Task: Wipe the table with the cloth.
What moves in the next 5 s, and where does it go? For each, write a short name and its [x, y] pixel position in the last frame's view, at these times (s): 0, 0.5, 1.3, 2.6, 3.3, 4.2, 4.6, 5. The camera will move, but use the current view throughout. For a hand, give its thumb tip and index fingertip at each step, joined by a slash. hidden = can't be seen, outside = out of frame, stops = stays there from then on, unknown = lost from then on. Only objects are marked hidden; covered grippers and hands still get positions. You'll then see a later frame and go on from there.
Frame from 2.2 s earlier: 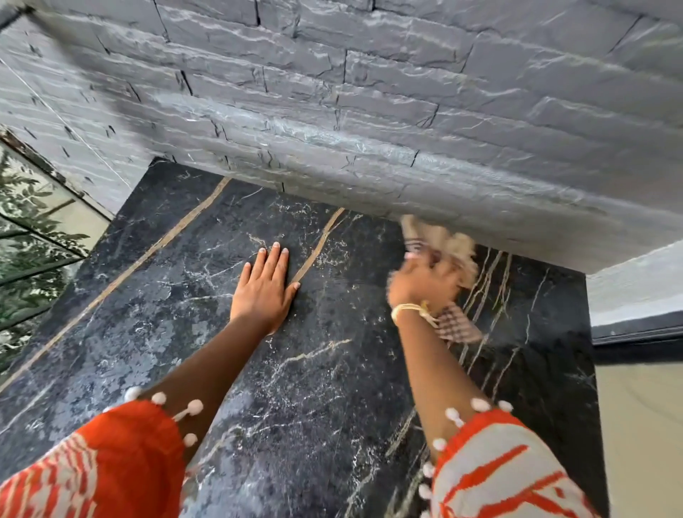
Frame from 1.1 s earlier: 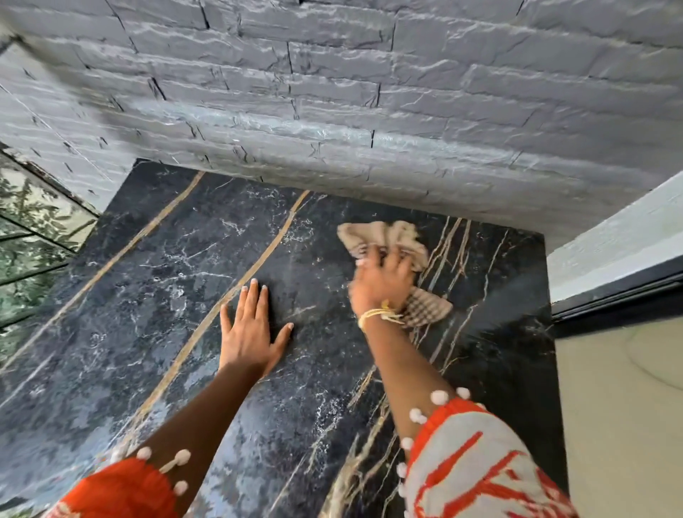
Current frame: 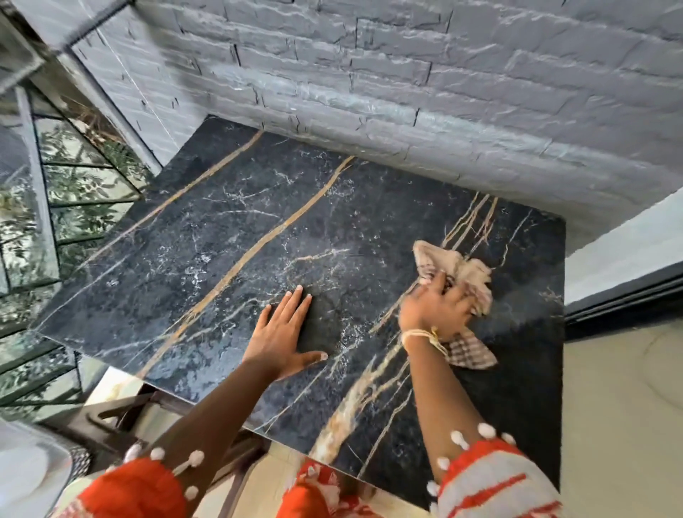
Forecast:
checkered cloth: [457, 290] [364, 262] [360, 281] [264, 352] [533, 476] [196, 346] [283, 403] [459, 473]
left hand: [328, 353]/[305, 290] [317, 363]/[293, 298] [315, 407]/[308, 328] [274, 429]/[226, 370] [310, 482]/[292, 422] [163, 428]/[140, 380] [206, 476]/[219, 435] [317, 515]/[322, 461]
right hand: [419, 289]/[437, 277] [355, 276]/[355, 254] [329, 298]/[337, 277] [247, 381]/[247, 358] [498, 480]/[513, 459] [171, 376]/[177, 355] [273, 439]/[268, 416] [452, 505]/[441, 467]

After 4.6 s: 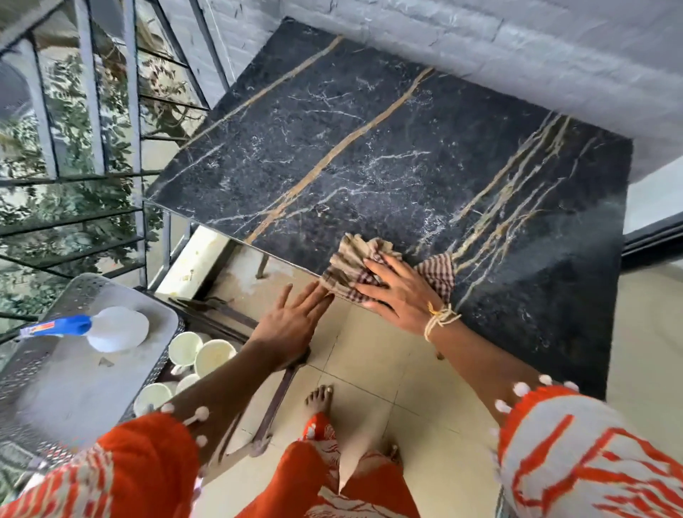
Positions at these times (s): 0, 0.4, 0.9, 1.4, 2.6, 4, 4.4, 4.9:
checkered cloth: [379, 271] [533, 333] [593, 373] [497, 410] [413, 409] [408, 426] [242, 422] [65, 406]
left hand: [315, 321]/[330, 286] [411, 354]/[415, 315] [460, 384]/[450, 344] [445, 387]/[432, 379] [412, 364]/[386, 346] [365, 416]/[353, 395] [179, 412]/[172, 395] [2, 406]/outside
right hand: [370, 297]/[362, 283] [524, 354]/[514, 330] [573, 394]/[585, 376] [516, 393]/[505, 381] [452, 398]/[460, 378] [455, 412]/[438, 401] [285, 418]/[271, 404] [84, 407]/[79, 400]

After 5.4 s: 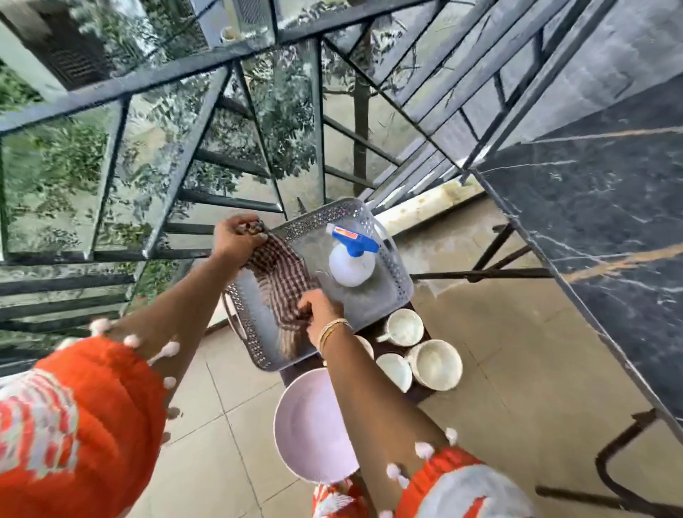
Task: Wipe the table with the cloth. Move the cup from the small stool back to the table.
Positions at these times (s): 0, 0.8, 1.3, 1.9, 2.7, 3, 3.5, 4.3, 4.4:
checkered cloth: [280, 280] [295, 296] [321, 315] stops
red floral mug: [434, 365] [434, 365] [432, 360] [422, 359] [448, 368] [527, 358] outside outside outside
small white cup: [403, 328] [403, 328] [403, 328] [397, 323] [401, 326] [466, 318] outside outside outside
left hand: [267, 241]/[260, 223] [322, 336]/[321, 304] [400, 375]/[384, 346] [394, 348]/[394, 336] [405, 339]/[399, 334] [477, 331]/[464, 317] outside outside outside
right hand: [302, 303]/[298, 303] [368, 331]/[367, 319] [452, 398]/[462, 361] [428, 391]/[435, 333] [443, 393]/[468, 345] [530, 392]/[557, 331] outside outside outside

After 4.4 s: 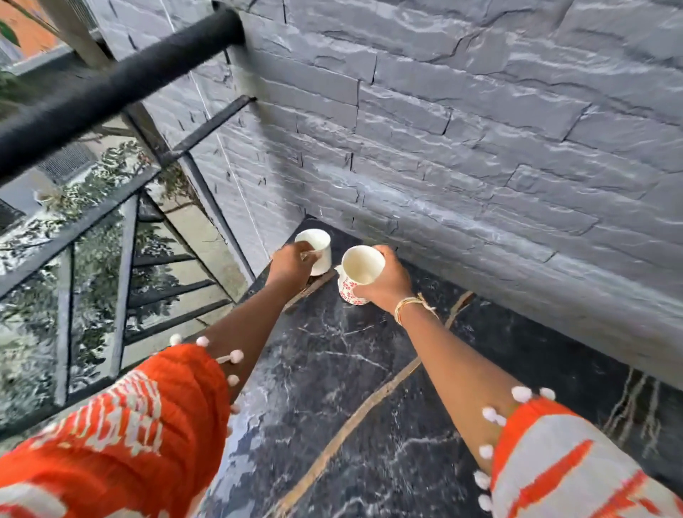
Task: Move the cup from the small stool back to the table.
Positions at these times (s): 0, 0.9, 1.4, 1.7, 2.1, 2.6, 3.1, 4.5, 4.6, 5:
small white cup: [314, 251] [327, 237] stops
small white cup: outside outside outside outside outside outside outside [254, 435] [267, 383] [290, 303]
small white cup: outside outside outside outside outside outside outside [343, 446] [349, 397] [338, 328]
left hand: [319, 254]/[312, 253] [322, 276]/[315, 233] [327, 460]/[292, 399] outside outside outside outside [266, 455]/[254, 442] [277, 401]/[268, 391] [297, 311]/[291, 305]
right hand: [351, 291]/[369, 253] [350, 307]/[388, 259] [347, 473]/[369, 401] outside outside outside outside [341, 492]/[343, 419] [342, 438]/[347, 373] [333, 352]/[340, 311]

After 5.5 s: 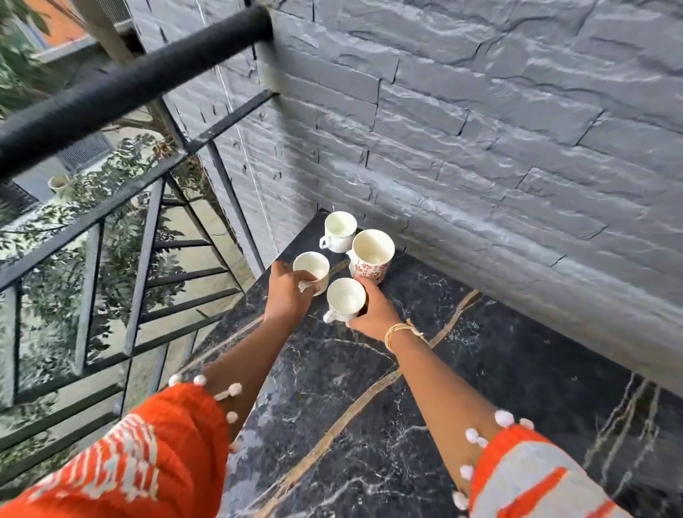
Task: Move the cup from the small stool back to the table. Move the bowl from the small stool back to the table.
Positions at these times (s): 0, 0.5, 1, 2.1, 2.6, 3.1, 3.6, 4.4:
pink bowl: hidden hidden hidden outside outside outside [197, 477] [198, 463]
left hand: [314, 290]/[312, 279] [298, 371]/[294, 337] outside outside outside outside outside/[144, 472] outside/[194, 467]
right hand: [347, 323]/[354, 281] [353, 413]/[363, 362] outside outside outside outside [256, 490]/[251, 466] [248, 492]/[285, 459]

